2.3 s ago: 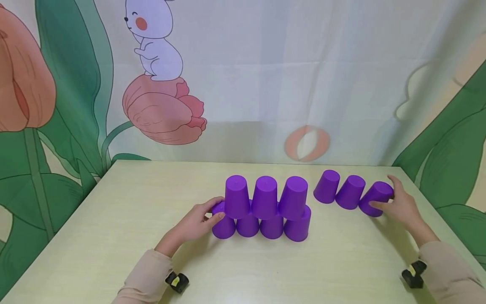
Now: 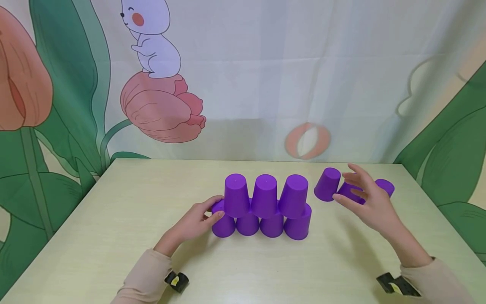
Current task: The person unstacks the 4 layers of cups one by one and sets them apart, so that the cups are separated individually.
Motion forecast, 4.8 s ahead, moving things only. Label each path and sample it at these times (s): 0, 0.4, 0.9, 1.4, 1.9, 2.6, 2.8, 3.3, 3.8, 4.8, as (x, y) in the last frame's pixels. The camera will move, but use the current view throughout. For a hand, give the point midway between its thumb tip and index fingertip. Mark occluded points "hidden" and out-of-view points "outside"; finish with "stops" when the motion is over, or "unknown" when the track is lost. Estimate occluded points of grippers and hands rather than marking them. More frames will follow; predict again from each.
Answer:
purple plastic cup: (294, 196) (294, 196) (294, 196) (294, 196) (293, 195) (297, 193) (301, 193) (310, 193) (321, 194) (339, 195)
right hand: (332, 177) (317, 180) (303, 181) (298, 182) (291, 189) (295, 187) (298, 187) (308, 189) (319, 190) (334, 189)

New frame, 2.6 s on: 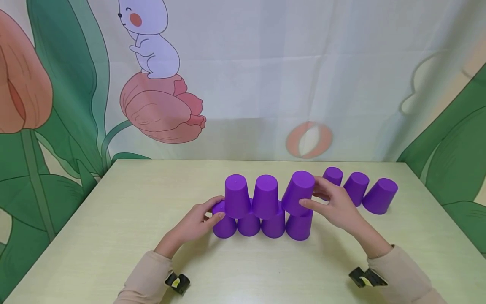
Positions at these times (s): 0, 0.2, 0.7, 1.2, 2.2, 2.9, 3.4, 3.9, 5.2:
purple plastic cup: (298, 193) (302, 193) (311, 193) (323, 194) (341, 196) (356, 201) (361, 206) (366, 207) (379, 213)
right hand: (296, 187) (299, 187) (310, 189) (320, 190) (336, 189) (351, 195) (356, 197) (359, 197) (374, 203)

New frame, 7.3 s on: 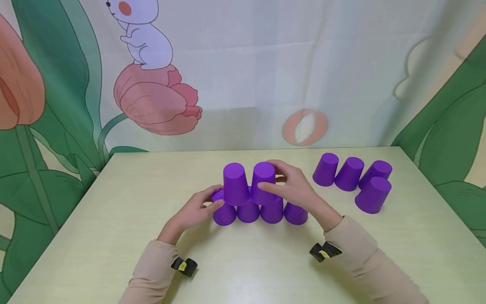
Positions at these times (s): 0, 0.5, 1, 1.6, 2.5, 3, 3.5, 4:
purple plastic cup: (263, 183) (269, 182) (287, 183) (322, 178) (346, 184) (346, 185) (344, 188) (343, 187)
right hand: (260, 172) (265, 173) (283, 174) (316, 168) (340, 172) (341, 173) (341, 175) (345, 169)

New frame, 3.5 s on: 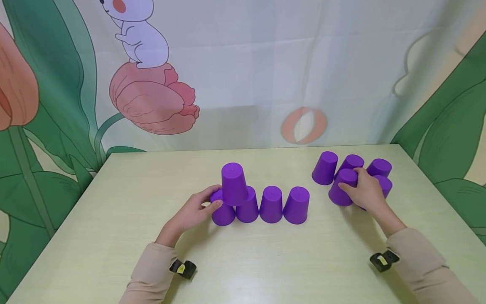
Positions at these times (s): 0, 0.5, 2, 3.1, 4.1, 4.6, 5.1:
purple plastic cup: (234, 184) (234, 184) (234, 184) (234, 184) (243, 182) (259, 180) (277, 175)
right hand: (340, 174) (345, 168) (280, 167) (236, 174) (242, 173) (257, 171) (275, 167)

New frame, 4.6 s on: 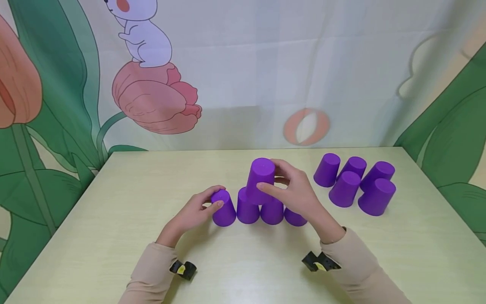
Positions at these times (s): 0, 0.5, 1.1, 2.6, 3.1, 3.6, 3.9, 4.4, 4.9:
purple plastic cup: (260, 181) (279, 176) (302, 173) (319, 185) (319, 188) (321, 183) stops
purple plastic cup: (295, 215) (295, 215) (295, 215) (295, 215) (295, 215) (295, 215) (295, 215) (302, 209) (312, 210)
right hand: (259, 172) (277, 168) (299, 164) (316, 175) (318, 179) (319, 175) (303, 192) (296, 196) (306, 197)

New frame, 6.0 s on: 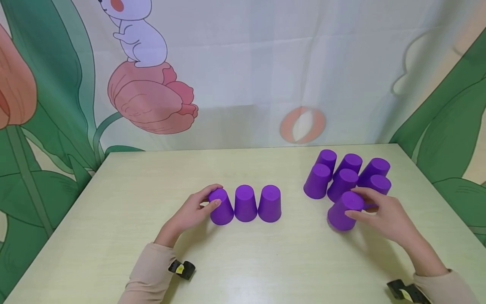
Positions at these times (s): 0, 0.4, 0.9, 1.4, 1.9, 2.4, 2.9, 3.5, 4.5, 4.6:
purple plastic cup: (345, 211) (361, 208) stops
purple plastic cup: (270, 203) (270, 203) (270, 203) (270, 203) (270, 203) (270, 203) (270, 203) (270, 204) (281, 206) (284, 206)
right hand: (340, 197) (354, 194) (358, 197) (358, 196) (333, 188) (298, 191) (278, 191) (268, 192) (279, 195) (283, 194)

